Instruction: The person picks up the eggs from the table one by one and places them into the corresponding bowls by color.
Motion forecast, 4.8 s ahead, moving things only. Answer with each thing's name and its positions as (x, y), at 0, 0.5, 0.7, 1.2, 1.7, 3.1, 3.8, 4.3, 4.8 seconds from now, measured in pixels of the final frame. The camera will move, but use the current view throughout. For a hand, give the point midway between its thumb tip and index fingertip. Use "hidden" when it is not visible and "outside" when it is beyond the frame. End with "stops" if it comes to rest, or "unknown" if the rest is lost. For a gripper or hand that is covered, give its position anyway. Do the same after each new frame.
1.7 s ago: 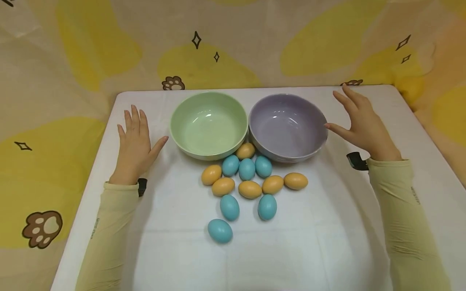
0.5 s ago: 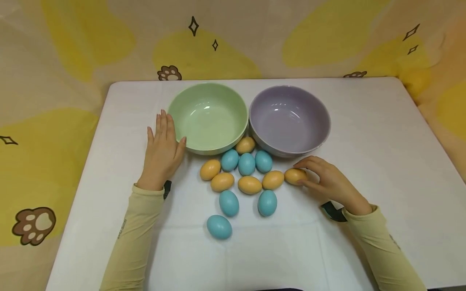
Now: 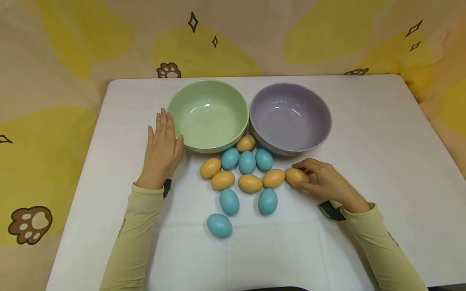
orange egg: (296, 176) (297, 175) (296, 174) (287, 170) (271, 162) (203, 137) (197, 116) stops
right hand: (292, 178) (294, 178) (293, 177) (284, 173) (270, 165) (203, 137) (207, 135) (220, 134) (248, 146)

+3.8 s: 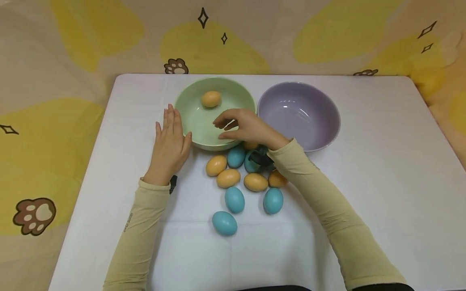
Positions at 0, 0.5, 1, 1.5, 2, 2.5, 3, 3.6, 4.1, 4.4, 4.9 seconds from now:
right hand: (214, 132) (228, 132) (256, 145) (275, 163) (287, 174) (286, 175) (281, 176) stops

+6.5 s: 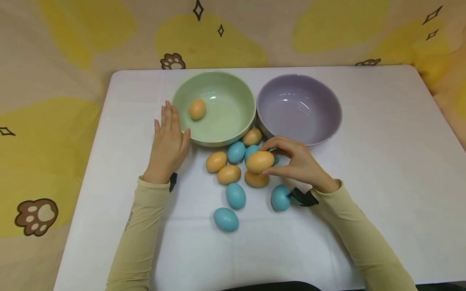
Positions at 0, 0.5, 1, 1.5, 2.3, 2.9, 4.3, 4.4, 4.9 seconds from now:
orange egg: (260, 162) (250, 145) (240, 127) (228, 126) (219, 130) (216, 134) (214, 115) stops
right hand: (260, 164) (250, 149) (240, 129) (226, 127) (216, 129) (218, 133) (225, 132) (227, 134) (236, 149)

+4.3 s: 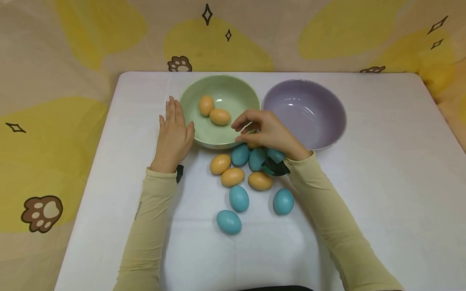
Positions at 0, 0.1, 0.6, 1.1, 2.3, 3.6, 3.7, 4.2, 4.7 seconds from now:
right hand: (231, 134) (233, 137) (242, 152) (253, 169) (263, 182) (258, 186) stops

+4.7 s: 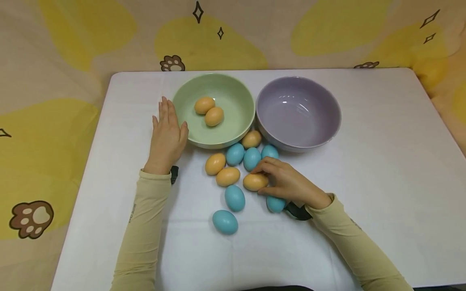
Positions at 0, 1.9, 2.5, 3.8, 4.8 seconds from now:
orange egg: (256, 182) (243, 157) (233, 143) (215, 130) (206, 125)
right hand: (252, 185) (242, 159) (233, 145) (214, 130) (213, 137)

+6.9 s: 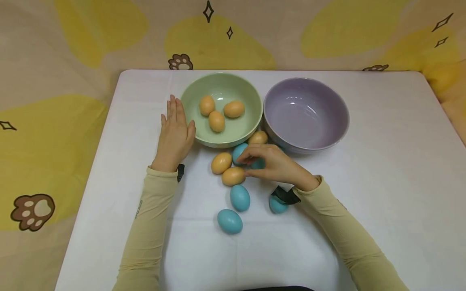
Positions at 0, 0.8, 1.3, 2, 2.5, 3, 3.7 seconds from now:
right hand: (239, 170) (244, 167) (247, 165) (232, 173) (231, 176) (228, 175) (234, 172)

